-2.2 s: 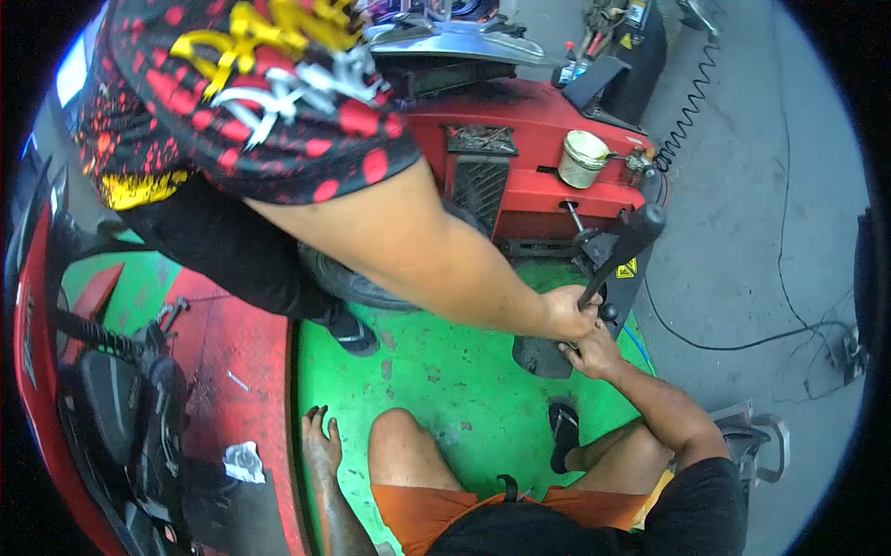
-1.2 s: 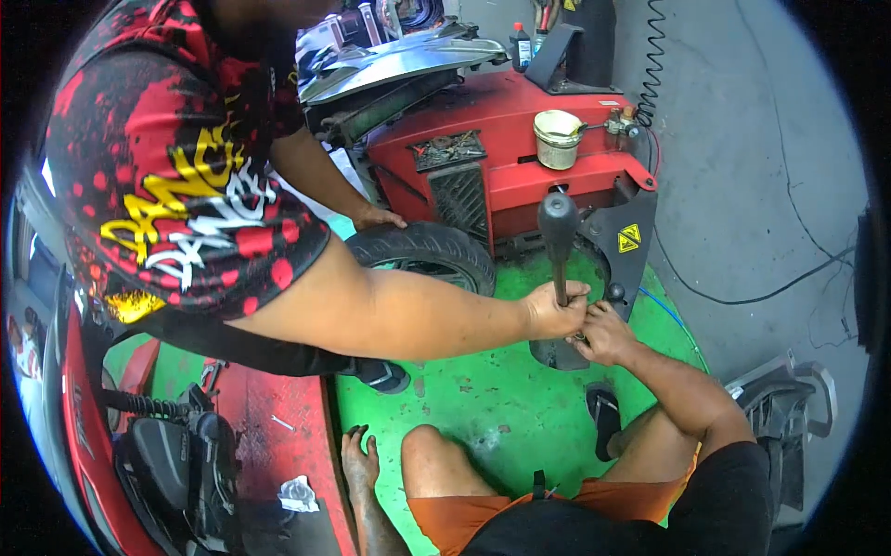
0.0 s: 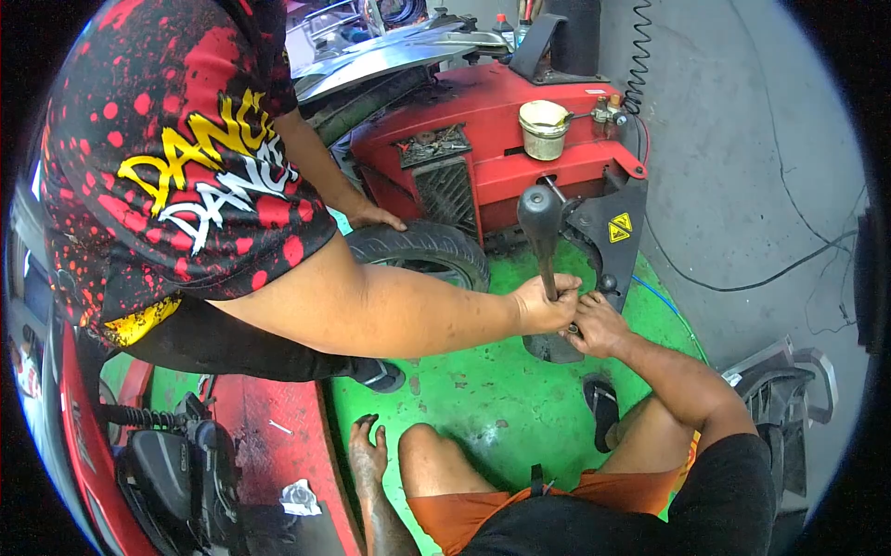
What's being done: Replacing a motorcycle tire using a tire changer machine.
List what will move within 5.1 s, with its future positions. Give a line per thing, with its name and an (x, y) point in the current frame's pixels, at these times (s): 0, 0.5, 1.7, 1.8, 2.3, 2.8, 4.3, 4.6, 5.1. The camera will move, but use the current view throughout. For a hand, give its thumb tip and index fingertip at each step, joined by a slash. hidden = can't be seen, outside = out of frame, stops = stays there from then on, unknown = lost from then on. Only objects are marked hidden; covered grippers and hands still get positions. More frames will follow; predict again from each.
left hand: (381, 431)/(375, 420) (390, 424)/(387, 412) stops

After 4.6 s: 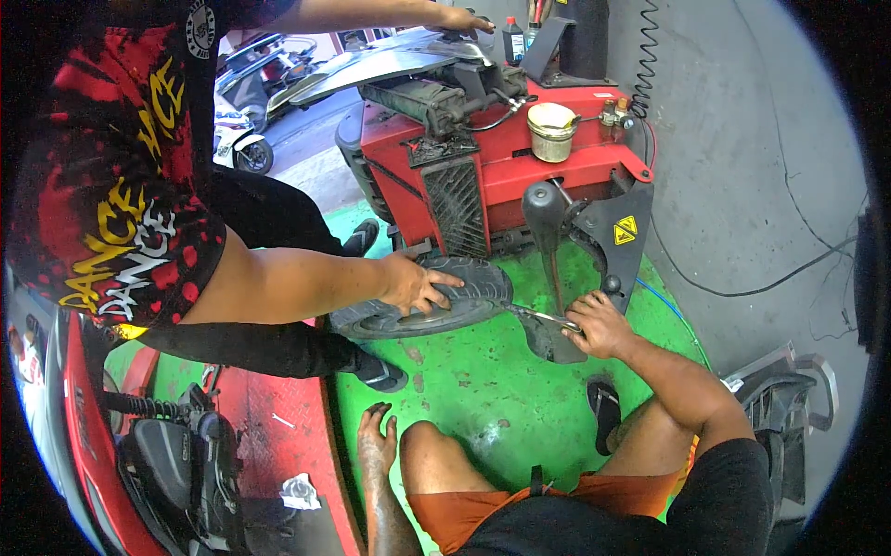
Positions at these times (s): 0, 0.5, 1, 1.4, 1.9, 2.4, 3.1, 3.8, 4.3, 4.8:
dark grey bead breaker arm with warning stickers: (622, 238) (622, 238) (622, 238) (621, 239) (625, 234) (608, 251) (603, 245) (603, 241) (600, 238) (592, 236)
bead breaker blade with long black-grip lever: (553, 270) (553, 270) (553, 270) (553, 270) (511, 286) (513, 287) (491, 271) (476, 237) (468, 232) (449, 243)
left hand: (393, 421)/(389, 408) (394, 422)/(389, 408) (502, 391)/(498, 362) (529, 372)/(525, 349) (544, 335)/(534, 313) (531, 331)/(517, 316) (516, 316)/(506, 315) (503, 288)/(488, 292) (500, 278)/(486, 277) (483, 273)/(474, 266)

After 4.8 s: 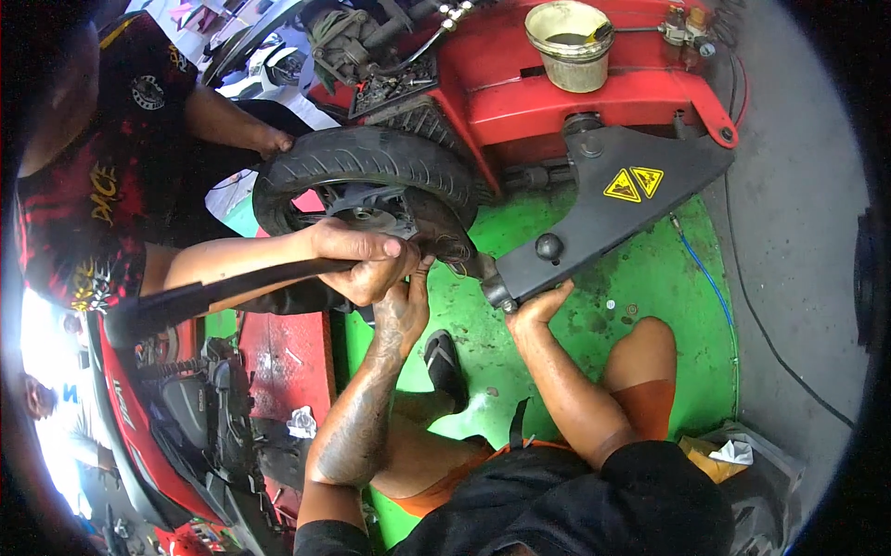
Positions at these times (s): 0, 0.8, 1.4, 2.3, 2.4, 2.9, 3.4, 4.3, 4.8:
bead breaker blade with long black-grip lever: (309, 268) (417, 243) (430, 227) (435, 226) (431, 233) (434, 219) (438, 213) stops
left hand: (425, 259)/(420, 245) (386, 267)/(372, 263) (396, 282)/(351, 281) (402, 294)/(364, 283) (401, 301)/(358, 286) (410, 274)/(356, 261) (412, 275)/(361, 260) (401, 272)/(357, 254) (395, 271)/(357, 255)
right hand: (570, 271)/(546, 247) (585, 282)/(559, 255) (587, 294)/(565, 264) (586, 293)/(564, 263) (587, 290)/(566, 262) (586, 290)/(559, 261) (584, 292)/(562, 265) stops

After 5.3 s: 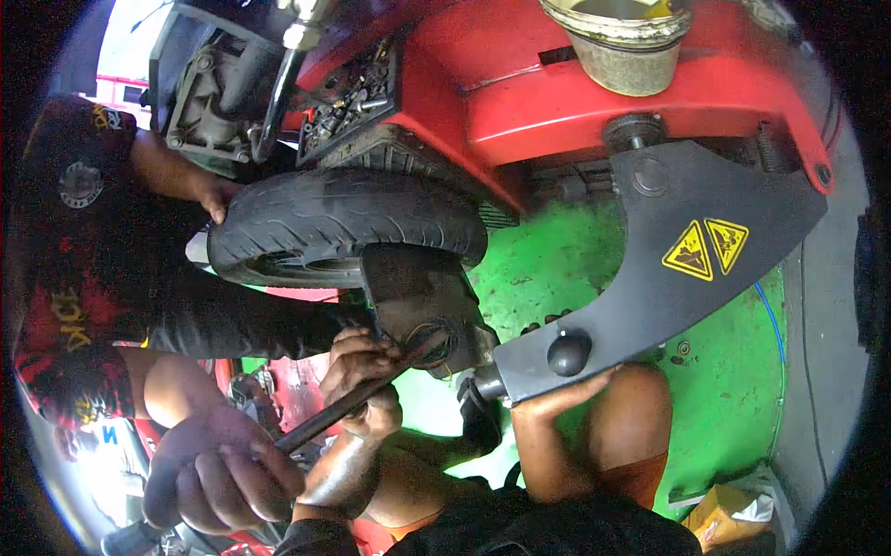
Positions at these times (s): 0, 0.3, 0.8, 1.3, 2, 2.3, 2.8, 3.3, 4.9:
bead breaker blade with long black-grip lever: (341, 409) (329, 393) (337, 405) (342, 401) (336, 402) (332, 401) (336, 402) (326, 400) (327, 408)
left hand: (382, 386)/(389, 367) (375, 366)/(381, 354) (384, 386)/(388, 359) (373, 388)/(387, 365) (382, 396)/(382, 361) (388, 366)/(388, 353) (377, 363)/(384, 357) (390, 379)/(386, 351) (385, 369)/(386, 356)

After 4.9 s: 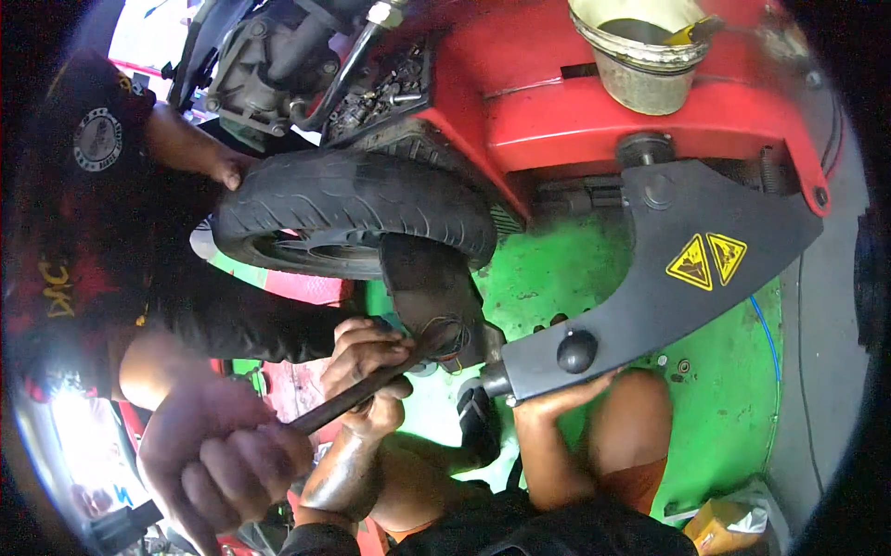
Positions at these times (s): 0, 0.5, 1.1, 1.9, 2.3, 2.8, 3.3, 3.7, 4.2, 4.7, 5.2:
dark grey bead breaker arm with warning stickers: (678, 281) (679, 277) (670, 271) (672, 275) (672, 264) (674, 271) (677, 287) (683, 292) (674, 278) (666, 261) (660, 243)
bead breaker blade with long black-grip lever: (343, 403) (334, 406) (309, 426) (320, 420) (313, 419) (339, 414) (340, 395) (344, 382) (365, 386) (300, 422) (302, 414)
left hand: (406, 365)/(404, 353) (413, 373)/(408, 349) (422, 371)/(407, 350) (401, 362)/(401, 353) (407, 361)/(404, 335) (391, 373)/(397, 352) (392, 381)/(395, 364) (397, 384)/(395, 366) (389, 380)/(390, 352) (405, 376)/(384, 335) (360, 413)/(313, 369)
right hand: (619, 363)/(599, 321) (618, 359)/(596, 317) (618, 357)/(595, 311) (616, 361)/(594, 318) (618, 355)/(596, 308) (614, 363)/(589, 318) (605, 375)/(586, 329) (604, 384)/(584, 325) (570, 354)/(619, 346) (623, 341)/(584, 296) (625, 326)/(589, 274)

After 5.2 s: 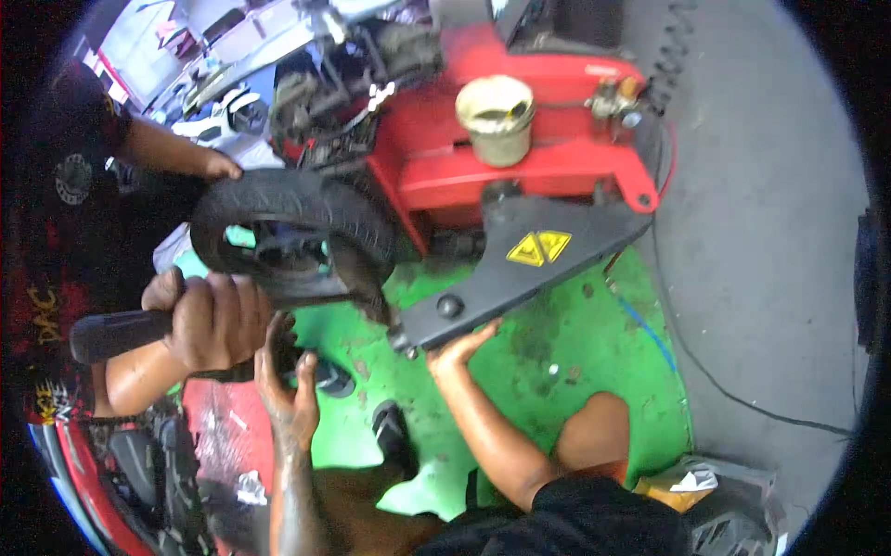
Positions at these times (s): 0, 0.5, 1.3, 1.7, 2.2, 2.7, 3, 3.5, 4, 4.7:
bead breaker blade with long black-grip lever: (283, 302) (283, 302) (283, 302) (288, 309) (281, 305) (279, 299) (283, 303) (274, 303) (269, 295) (312, 289)
left hand: (307, 356)/(274, 322) (304, 348)/(272, 318) (301, 349)/(283, 314) (311, 322)/(292, 295) (298, 309)/(295, 291) (297, 305)/(300, 294) (293, 314)/(296, 298) (291, 308)/(290, 290) (286, 304)/(288, 290) (290, 306)/(274, 287)
right hand: (502, 323)/(470, 292) (506, 320)/(472, 289) (508, 322)/(469, 294) (484, 309)/(457, 290) (483, 313)/(458, 293) (488, 317)/(458, 294) (487, 318)/(461, 295) stops

